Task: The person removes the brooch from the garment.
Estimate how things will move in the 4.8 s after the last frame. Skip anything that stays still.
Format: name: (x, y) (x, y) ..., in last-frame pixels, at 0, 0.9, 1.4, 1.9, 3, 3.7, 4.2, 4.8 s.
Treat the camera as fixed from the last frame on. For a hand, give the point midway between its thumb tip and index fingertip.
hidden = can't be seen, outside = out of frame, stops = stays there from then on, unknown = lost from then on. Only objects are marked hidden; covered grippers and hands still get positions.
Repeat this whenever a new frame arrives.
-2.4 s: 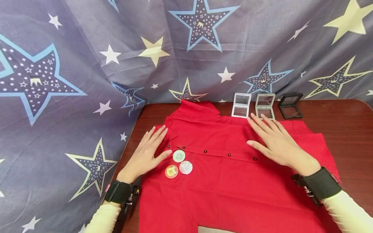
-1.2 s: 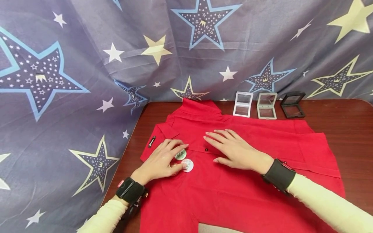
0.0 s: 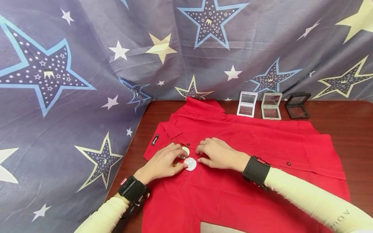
left hand: (179, 161) (179, 162) (178, 162) (178, 162) (177, 164) (177, 168) stops
right hand: (191, 157) (190, 162) (189, 162) (191, 160) (188, 162) (187, 167) (188, 169) (188, 171)

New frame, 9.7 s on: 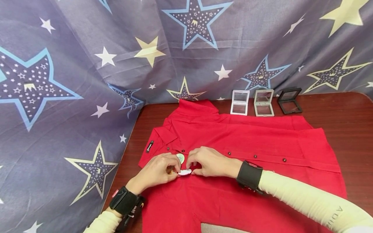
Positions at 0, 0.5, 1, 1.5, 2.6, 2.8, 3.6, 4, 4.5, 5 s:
round red Christmas tree brooch: (185, 172) (185, 171) (184, 168) (185, 167) (185, 168) (186, 170) (186, 175) (191, 166) (201, 159) (208, 152)
left hand: (172, 173) (172, 172) (173, 170) (173, 168) (170, 165) (170, 165) (171, 166) (174, 160) (183, 157) (194, 154)
right hand: (184, 170) (184, 171) (183, 167) (182, 164) (184, 163) (186, 164) (187, 168) (188, 161) (199, 154) (206, 148)

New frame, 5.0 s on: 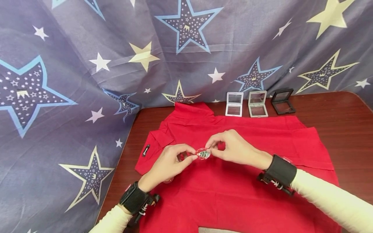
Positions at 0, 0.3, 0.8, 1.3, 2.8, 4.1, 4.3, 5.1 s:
round red Christmas tree brooch: (203, 154) (204, 151) (206, 148) (207, 147) (210, 146) (210, 146) (211, 146) (213, 149)
left hand: (189, 156) (192, 153) (193, 151) (193, 149) (194, 146) (195, 149) stops
right hand: (201, 150) (203, 148) (207, 142) (209, 142) (207, 139) (206, 141) (205, 142) (205, 147)

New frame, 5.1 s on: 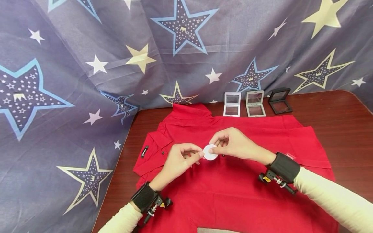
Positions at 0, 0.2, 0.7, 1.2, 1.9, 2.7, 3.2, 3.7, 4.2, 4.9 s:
right hand: (202, 150) (202, 151) (202, 151) (202, 151) (202, 150) (203, 152) (205, 145) (207, 144) (211, 144) (210, 148)

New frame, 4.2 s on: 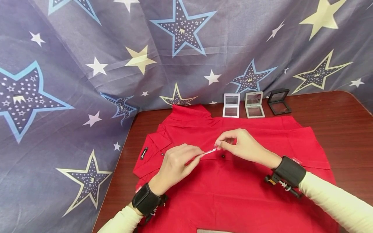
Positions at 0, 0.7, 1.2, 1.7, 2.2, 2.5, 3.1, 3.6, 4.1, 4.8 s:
round red Christmas tree brooch: (210, 151) (213, 155) (213, 156) (214, 149) (213, 147) (212, 147) (210, 146) (209, 147) (210, 152) (215, 143)

